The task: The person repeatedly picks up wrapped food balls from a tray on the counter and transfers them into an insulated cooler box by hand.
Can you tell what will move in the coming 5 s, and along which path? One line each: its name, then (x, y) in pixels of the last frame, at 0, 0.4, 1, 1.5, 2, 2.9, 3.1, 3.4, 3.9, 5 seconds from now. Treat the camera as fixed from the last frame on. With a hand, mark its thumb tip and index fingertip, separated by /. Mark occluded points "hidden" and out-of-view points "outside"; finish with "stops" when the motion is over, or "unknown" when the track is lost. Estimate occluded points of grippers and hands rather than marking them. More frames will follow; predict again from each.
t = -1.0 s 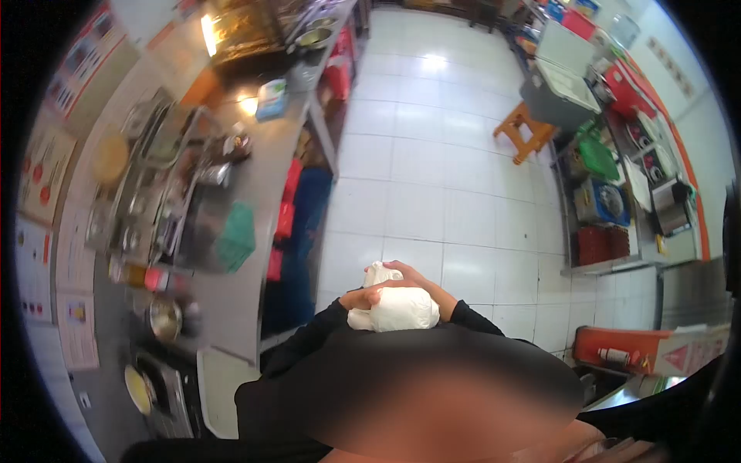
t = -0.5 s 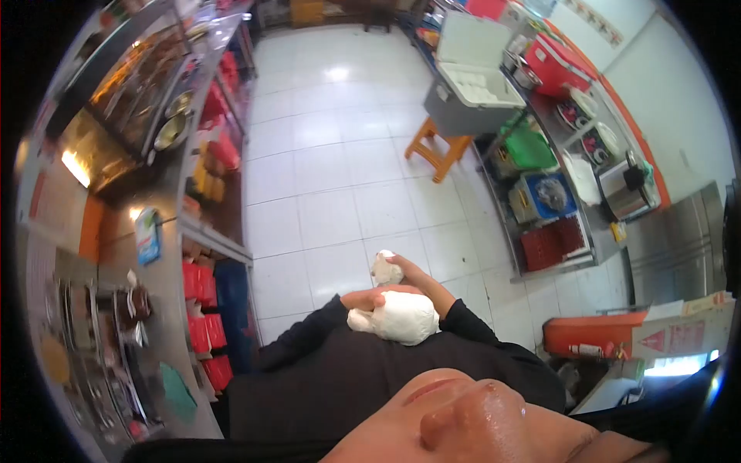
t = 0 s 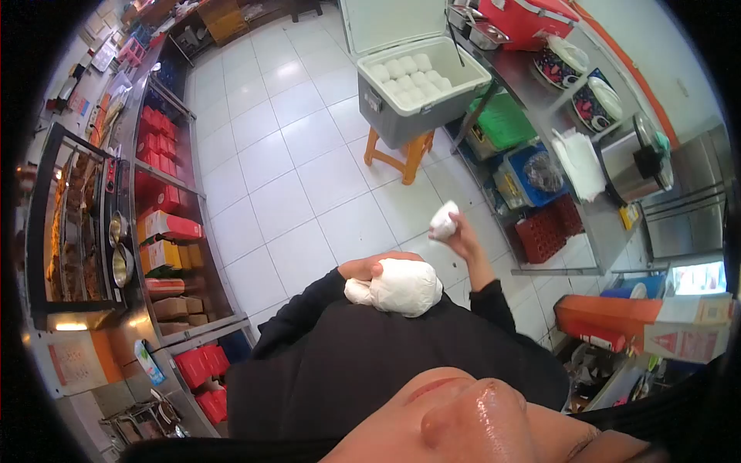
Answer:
white wrapped food ball: (443, 221) (400, 76) (392, 81) stops
white wrapped food ball: (434, 291) (424, 117) (425, 40) (436, 33) (421, 49) (407, 76) stops
white wrapped food ball: (404, 287) (400, 132) (407, 53) (418, 40) (420, 45) (423, 47) (428, 45) (432, 40) (420, 71) (421, 72)
white wrapped food ball: (358, 292) (367, 145) (386, 59) (408, 44) (406, 51) (410, 55) (413, 58) (418, 58) (419, 62) (427, 44)
white wrapped food ball: hidden hidden hidden hidden hidden hidden hidden (420, 55) (419, 58) (415, 71)
left hand: (376, 267)/(428, 275) (372, 121)/(416, 120) (382, 48)/(416, 45) (401, 30)/(425, 36) (400, 39)/(423, 39) (403, 33)/(427, 48) (411, 35)/(427, 51) (419, 37)/(430, 50) (419, 41)/(429, 52) (406, 54)/(415, 58)
right hand: (451, 214)/(443, 207) (391, 75)/(401, 66) (395, 74)/(393, 63) (447, 51)/(424, 43) (423, 47)/(416, 56) (430, 42)/(407, 35) (442, 48)/(416, 36) (436, 41)/(425, 42) (416, 71)/(428, 66) (429, 48)/(421, 37)

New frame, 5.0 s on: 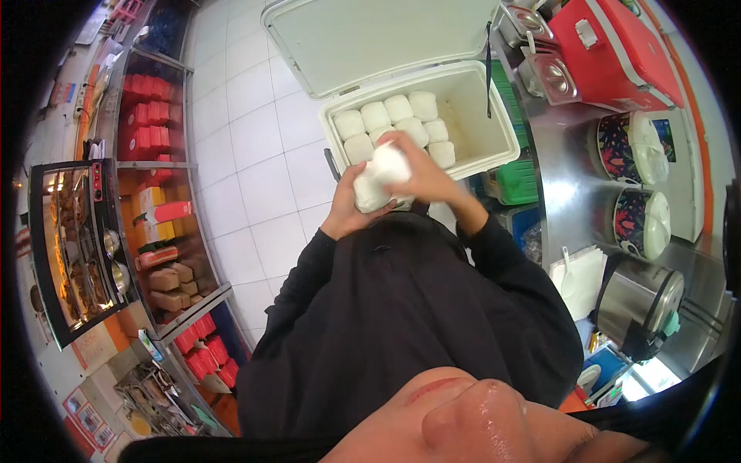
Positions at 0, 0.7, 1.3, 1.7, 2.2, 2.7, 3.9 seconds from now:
white wrapped food ball: (390, 164) (434, 125) stops
white wrapped food ball: (369, 192) (350, 208) (359, 205) (362, 184) (367, 169) (376, 176) (361, 184)
left hand: (358, 164)/(378, 162) (338, 187)/(352, 180) (353, 187)/(368, 179) (359, 171)/(367, 163) (350, 155)/(370, 151) (296, 104)/(284, 98) (297, 273)/(296, 275)
right hand: (387, 184)/(386, 144) (423, 122)/(440, 111) (454, 95)/(445, 99) (441, 96)/(446, 92) (372, 169)/(366, 156) (375, 182)/(379, 166) (383, 161)/(390, 144)

